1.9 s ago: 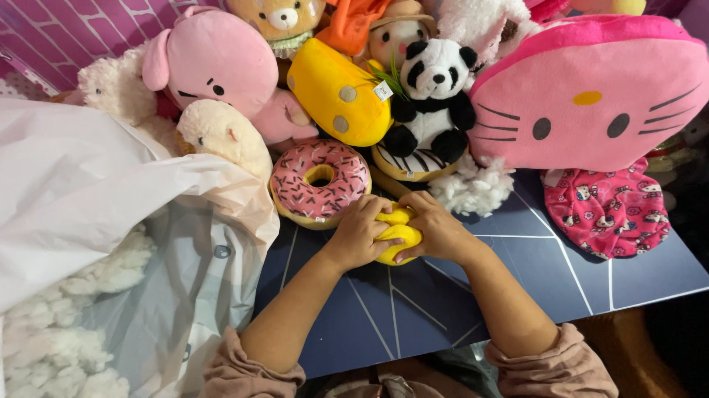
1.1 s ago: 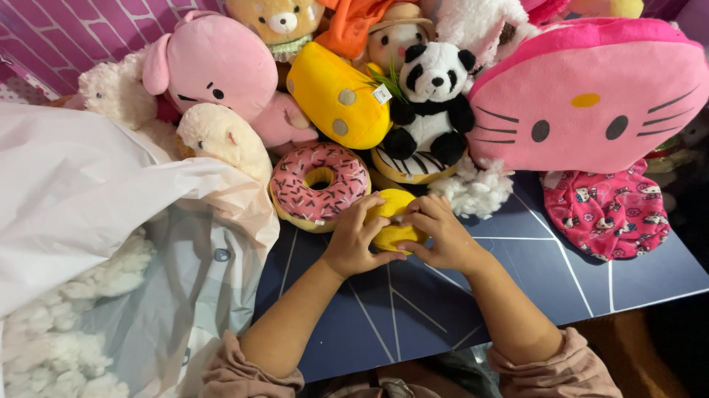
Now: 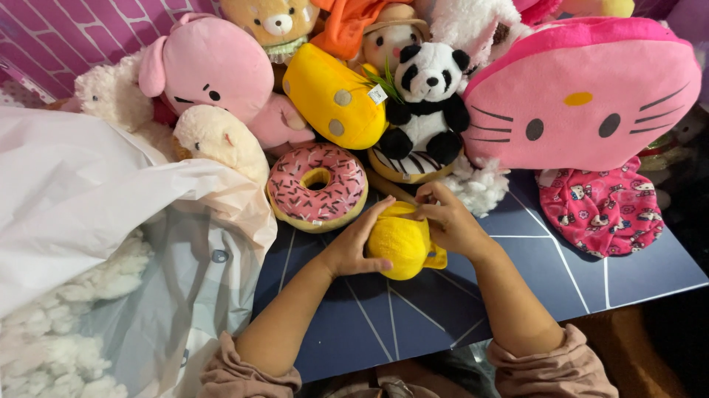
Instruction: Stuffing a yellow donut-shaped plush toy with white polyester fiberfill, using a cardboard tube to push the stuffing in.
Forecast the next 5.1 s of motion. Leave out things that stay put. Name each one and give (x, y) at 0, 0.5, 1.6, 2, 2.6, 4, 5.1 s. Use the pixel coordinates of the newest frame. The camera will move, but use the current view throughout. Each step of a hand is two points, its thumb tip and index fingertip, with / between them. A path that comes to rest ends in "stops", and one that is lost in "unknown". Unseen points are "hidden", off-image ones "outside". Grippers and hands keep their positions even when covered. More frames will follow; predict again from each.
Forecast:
small round yellow plush toy: (400, 242) (390, 219) (392, 219) (395, 221) (387, 232) stops
clump of white fiberfill: (476, 187) (476, 187) (479, 185) (453, 187) (410, 225) (413, 220) (437, 215)
left hand: (395, 270)/(393, 199) (394, 244)/(369, 190) (389, 231)/(386, 219) (379, 223)/(382, 224) (387, 230)/(391, 235) (389, 235)/(385, 237) (391, 241)/(385, 238)
right hand: (427, 215)/(418, 221) (393, 252)/(395, 212) (450, 214)/(434, 193) (468, 203)/(445, 169) (416, 224)/(402, 212) (402, 234)/(404, 218) (383, 259)/(392, 243)

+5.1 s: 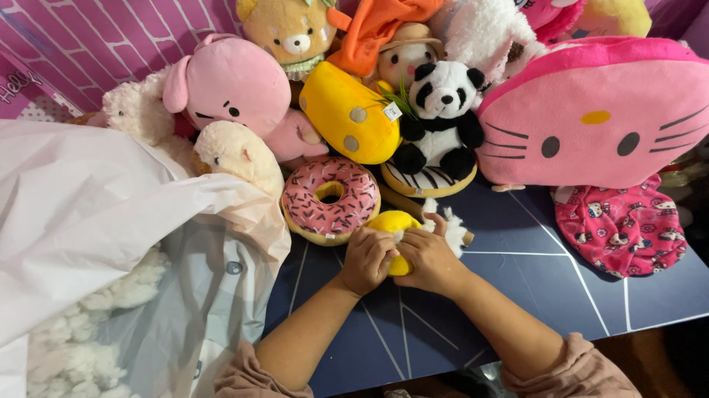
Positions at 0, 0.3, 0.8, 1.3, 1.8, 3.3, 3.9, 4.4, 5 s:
clump of white fiberfill: (445, 227) (445, 227) (412, 226) (412, 225) (418, 221) (436, 216) (436, 216) (434, 211) (416, 218)
left hand: (399, 252)/(394, 250) (404, 253)/(397, 252) (382, 240)/(380, 243) (396, 256)/(390, 252) (387, 245)/(383, 244) (392, 241)/(386, 241) (393, 246)/(385, 244) (386, 242)/(382, 243) (391, 249)/(385, 245)
right hand: (391, 270)/(400, 254) (387, 276)/(401, 259) (419, 244)/(420, 217) (410, 243)/(406, 232) (386, 261)/(396, 242) (388, 266)/(387, 238) (387, 270)/(389, 240) (396, 270)/(395, 222) (419, 224)/(418, 213)

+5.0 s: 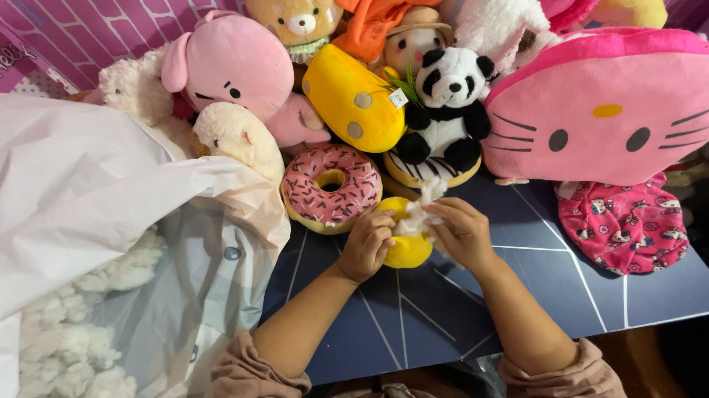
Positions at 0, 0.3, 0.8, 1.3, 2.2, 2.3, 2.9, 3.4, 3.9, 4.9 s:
clump of white fiberfill: (422, 212) (412, 204) (399, 222) (409, 223) hidden hidden hidden hidden hidden hidden
left hand: (396, 243)/(390, 238) (400, 244)/(392, 237) (396, 239)/(388, 233) (407, 244)/(400, 239) (391, 230)/(385, 231) (391, 231)/(385, 231) (388, 234)/(384, 234) (401, 243)/(393, 242) (402, 245)/(394, 240) (407, 247)/(392, 236)
right hand: (425, 219)/(424, 207) (400, 250)/(395, 219) (379, 272)/(395, 241) (387, 265)/(401, 249) (380, 260)/(388, 224) (382, 258)/(389, 226) (383, 265)/(388, 229) (389, 264)/(400, 247) (390, 267)/(401, 248) (404, 272)/(407, 228)

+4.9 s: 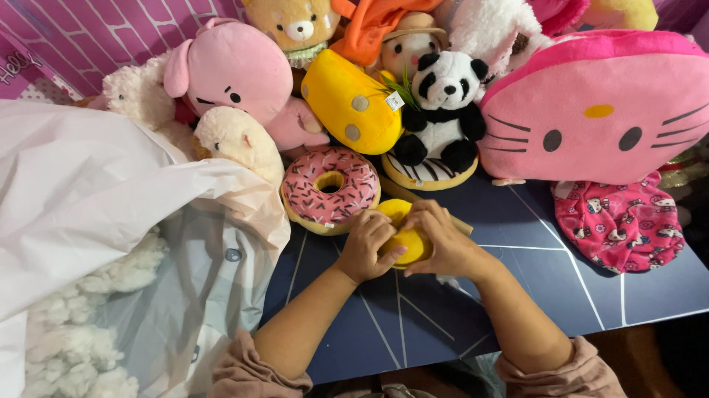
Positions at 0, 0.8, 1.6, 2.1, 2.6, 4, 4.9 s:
clump of white fiberfill: hidden (423, 218) (450, 203) (430, 210) (437, 206) (401, 222) (412, 217)
left hand: (407, 249)/(392, 238) (416, 254)/(399, 242) (419, 275)/(401, 212) (416, 257)/(404, 220) (411, 264)/(402, 234) (405, 235)/(394, 235) (396, 225)/(390, 229)
right hand: (404, 274)/(406, 229) (448, 218)/(424, 198) (451, 201)/(456, 188) (434, 214)/(427, 201) (430, 209)/(430, 198) (402, 247)/(400, 226) (421, 236)/(416, 212)

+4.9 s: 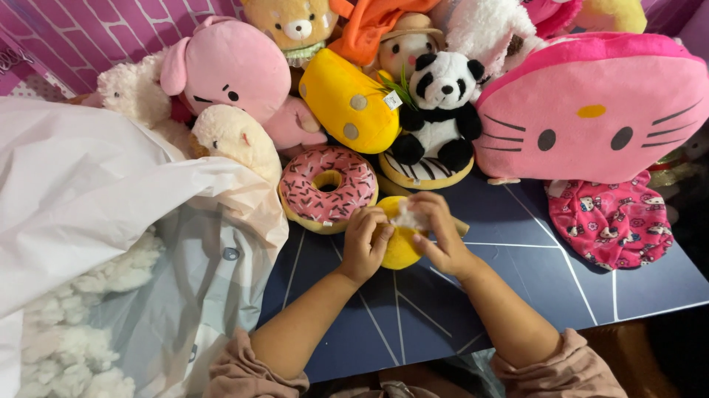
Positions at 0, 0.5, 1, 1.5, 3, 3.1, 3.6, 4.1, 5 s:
small round yellow plush toy: (398, 234) (398, 235) (399, 236) (400, 237) (423, 227) (417, 224) (415, 212) (414, 232) (403, 245)
left hand: (392, 224)/(386, 228) (399, 231)/(390, 232) (398, 235)/(394, 236) (398, 239)/(388, 239) (437, 270)/(418, 208) (433, 256)/(417, 206) (420, 241)/(386, 190) (426, 263)/(400, 197) (391, 239)/(394, 202)
right hand: (416, 235)/(411, 211) (407, 249)/(398, 228) (387, 256)/(404, 243) (390, 257)/(419, 230) (404, 212)/(418, 215) (404, 214)/(411, 211) (425, 235)/(425, 210) (414, 259)/(407, 245) (399, 265)/(398, 204)

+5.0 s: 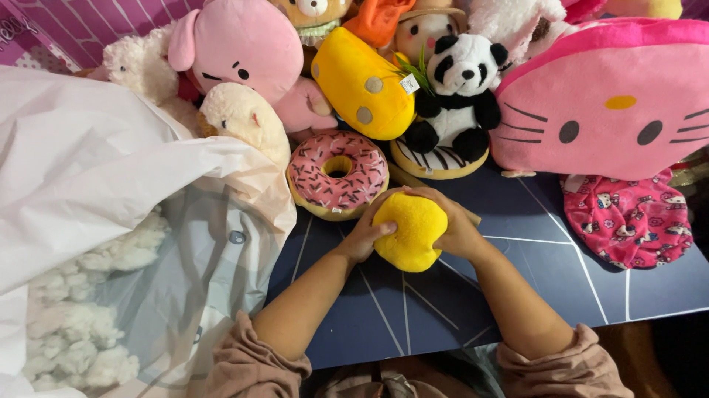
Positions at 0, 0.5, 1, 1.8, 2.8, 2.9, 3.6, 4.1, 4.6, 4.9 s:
small round yellow plush toy: (410, 231) (417, 235) (411, 230) (412, 236) (408, 228) (408, 226) (414, 232) (411, 200) (404, 215) (405, 214)
left hand: (398, 225)/(402, 188) (419, 248)/(415, 193) (394, 211)/(398, 185) (418, 246)/(412, 195) (394, 208)/(396, 184) (399, 219)/(398, 180) (414, 221)/(402, 200) (368, 195)/(383, 170) (409, 239)/(392, 177) (409, 236)/(390, 178)
right hand: (406, 251)/(407, 189) (412, 233)/(425, 202) (420, 238)/(414, 184) (407, 243)/(411, 206) (431, 204)/(427, 205) (423, 213)/(430, 200) (428, 216)/(428, 196) (418, 242)/(436, 198) (404, 248)/(409, 237) (410, 248)/(409, 234)

